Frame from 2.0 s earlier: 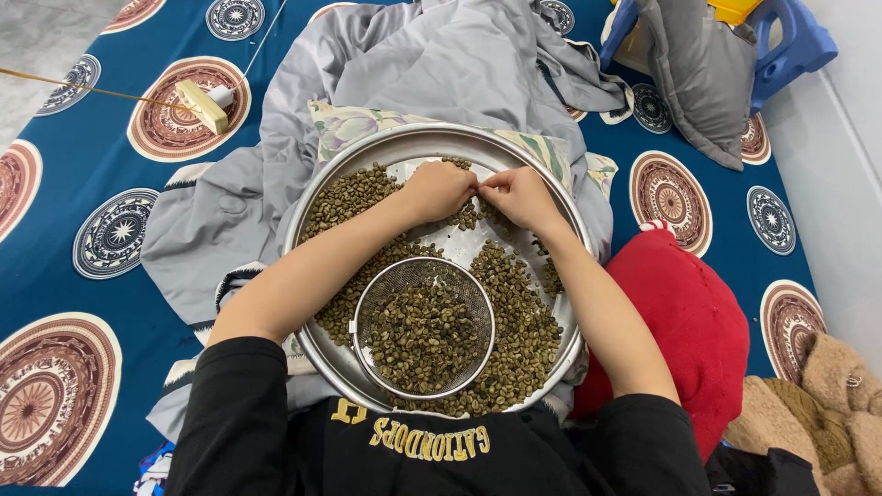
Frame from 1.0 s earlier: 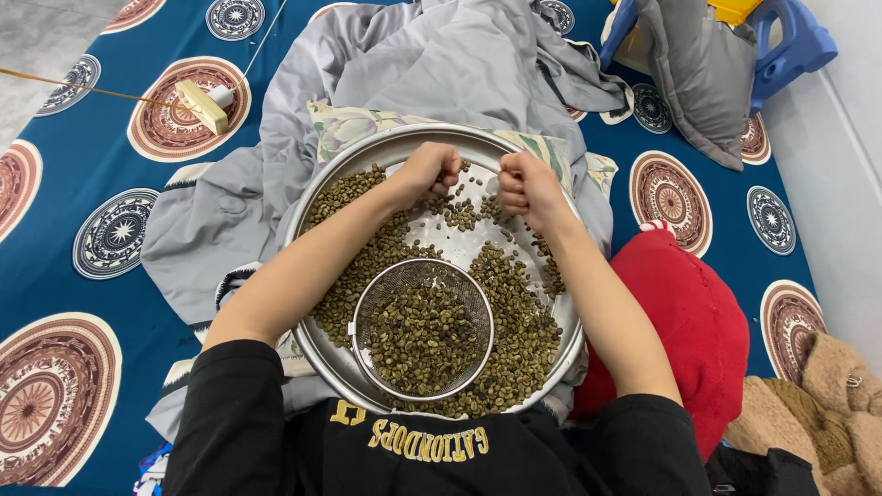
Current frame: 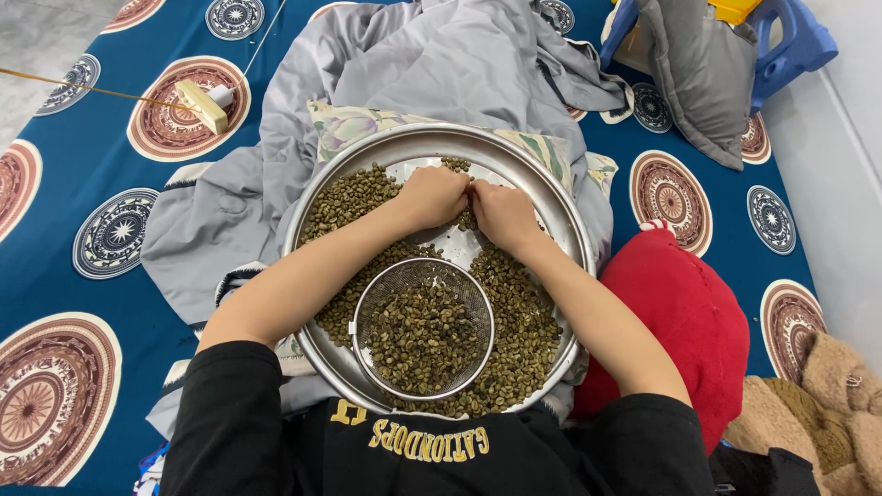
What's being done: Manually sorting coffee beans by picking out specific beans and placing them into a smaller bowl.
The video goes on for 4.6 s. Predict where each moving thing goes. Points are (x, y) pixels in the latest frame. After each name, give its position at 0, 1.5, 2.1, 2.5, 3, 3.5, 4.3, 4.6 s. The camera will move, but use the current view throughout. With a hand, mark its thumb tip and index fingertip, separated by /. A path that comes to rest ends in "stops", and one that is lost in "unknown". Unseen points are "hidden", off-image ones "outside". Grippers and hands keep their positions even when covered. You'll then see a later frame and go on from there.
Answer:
handful of green coffee beans: (469, 208) (512, 191) (504, 197) (507, 195) (496, 198) (476, 219) (516, 181) (507, 180)
left hand: (460, 196)/(460, 194) (449, 194)/(446, 195) (451, 195)/(448, 192) (453, 160)/(450, 168) (442, 192)/(449, 193) (440, 194)/(440, 196) (435, 154)/(444, 164) (441, 167)/(444, 165)
right hand: (476, 198)/(473, 192) (504, 172)/(484, 163) (483, 167)/(472, 186) (493, 159)/(475, 173) (463, 193)/(461, 194) (451, 209)/(453, 204) (517, 148)/(513, 166) (492, 141)/(480, 166)

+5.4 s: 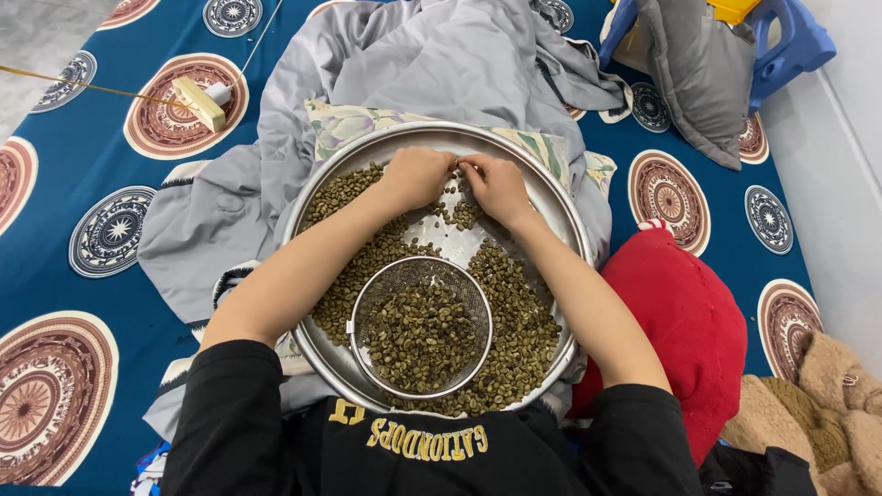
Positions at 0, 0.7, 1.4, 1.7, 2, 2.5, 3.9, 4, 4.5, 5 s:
handful of green coffee beans: (485, 182) (485, 186) (496, 177) (520, 180) (505, 185) (489, 201) (489, 229) (491, 224) (534, 199) (531, 205)
left hand: (446, 172)/(444, 171) (452, 173)/(447, 174) (458, 164)/(450, 166) (438, 144)/(436, 157) (463, 163)/(450, 190) (457, 181)/(454, 183) (450, 211)/(449, 210) (449, 207)/(447, 205) (453, 227)/(457, 228) (463, 208)/(462, 207)
right hand: (462, 166)/(458, 163) (469, 172)/(476, 170) (486, 157)/(480, 160) (515, 153)/(510, 158) (472, 171)/(474, 179) (469, 189)/(469, 184) (468, 221)/(467, 213) (471, 215)/(470, 205) (532, 175)/(526, 175) (516, 162)/(531, 202)

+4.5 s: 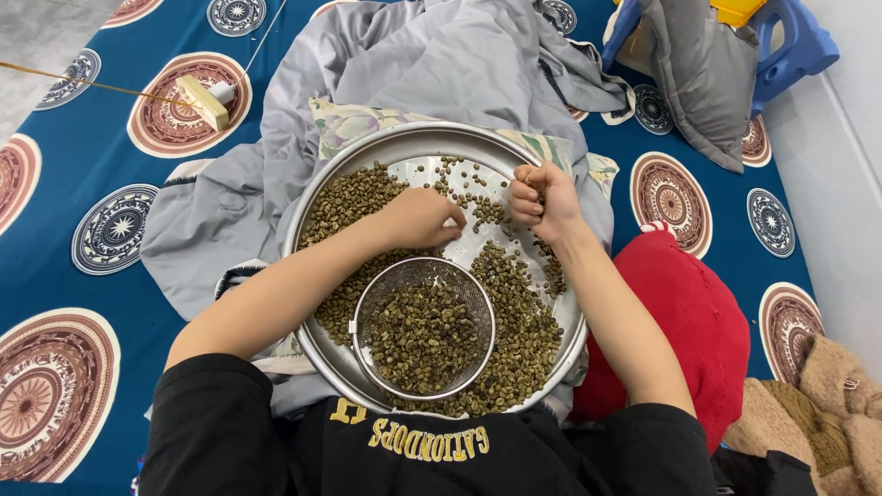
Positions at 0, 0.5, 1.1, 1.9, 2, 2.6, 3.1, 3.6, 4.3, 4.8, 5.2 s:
handful of green coffee beans: (535, 198) (532, 205) (440, 330) hidden hidden hidden hidden hidden hidden hidden hidden
left hand: (454, 227)/(458, 227) (464, 207)/(463, 206) (432, 339)/(455, 333) (339, 263)/(359, 254) (300, 227)/(292, 200) (291, 216)/(295, 192) (281, 219)/(293, 196) (282, 217)/(297, 197) (285, 215)/(301, 199) stops
right hand: (533, 174)/(528, 175) (517, 162)/(532, 201) (444, 299)/(418, 288) (476, 189)/(506, 155) (453, 192)/(487, 155) (371, 140)/(362, 121) (375, 186)/(395, 145) (427, 174)/(425, 156) (504, 216)/(500, 200) (490, 218)/(489, 215) (500, 204)/(492, 201)

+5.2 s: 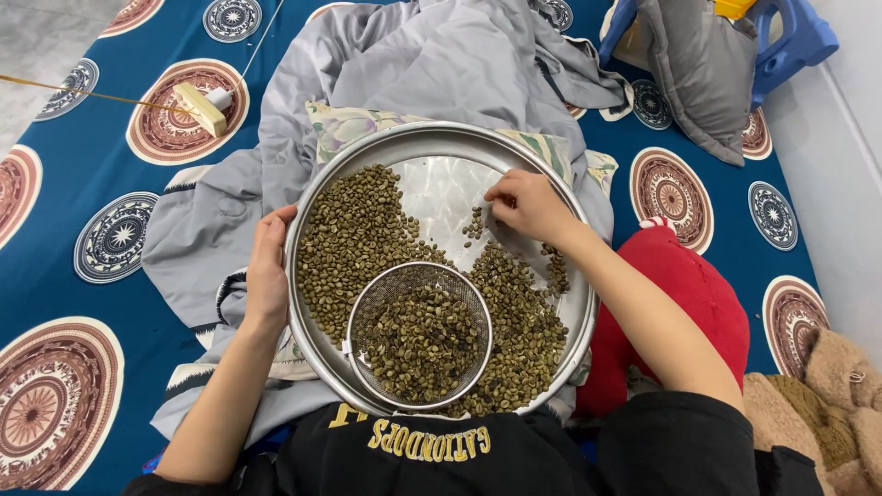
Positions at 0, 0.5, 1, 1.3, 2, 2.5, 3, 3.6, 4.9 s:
right hand: (499, 203)/(491, 201) (504, 194)/(501, 192) (503, 218)/(501, 218) (516, 213)/(496, 218) (487, 223)/(483, 220) (512, 211)/(500, 209) (486, 233)/(483, 231) (462, 283)/(446, 277) (459, 249)/(454, 236)

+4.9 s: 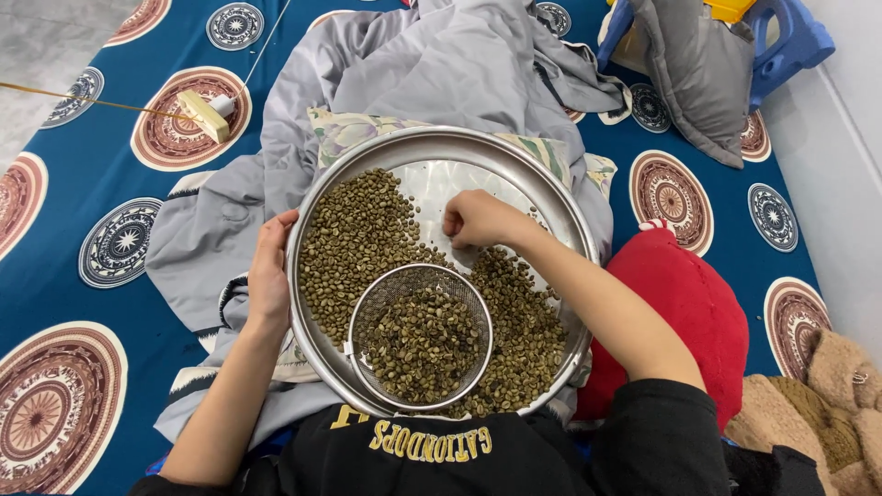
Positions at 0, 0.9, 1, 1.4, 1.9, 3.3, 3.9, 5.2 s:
left hand: (278, 223)/(299, 207) (277, 222)/(296, 206) (276, 222)/(298, 206) (279, 219)/(300, 207) (282, 222)/(299, 205) (315, 228)/(308, 210) (393, 189)/(391, 173) (445, 210)/(443, 206)
right hand: (458, 250)/(453, 238) (482, 301)/(475, 288) (473, 298)/(468, 279) (467, 235)/(478, 232) (449, 167)/(455, 172) (451, 218)/(454, 177) (523, 190)/(518, 180) (462, 200)/(463, 197)

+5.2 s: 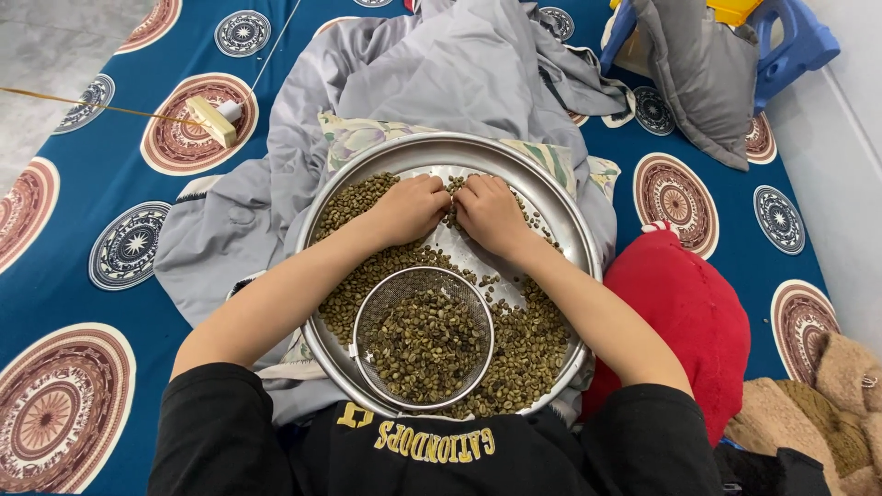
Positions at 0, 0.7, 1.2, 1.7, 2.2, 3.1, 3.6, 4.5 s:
left hand: (441, 210)/(439, 207) (431, 203)/(428, 200) (446, 214)/(442, 210) (422, 186)/(434, 193) (432, 200)/(433, 199) (437, 202)/(437, 207) (439, 206)/(441, 203) (451, 189)/(455, 188)
right hand: (458, 201)/(459, 197) (464, 209)/(454, 202) (461, 212)/(459, 209) (474, 196)/(467, 192) (465, 210)/(456, 207) (461, 213)/(454, 209) (458, 199)/(450, 195) (468, 180)/(458, 193)

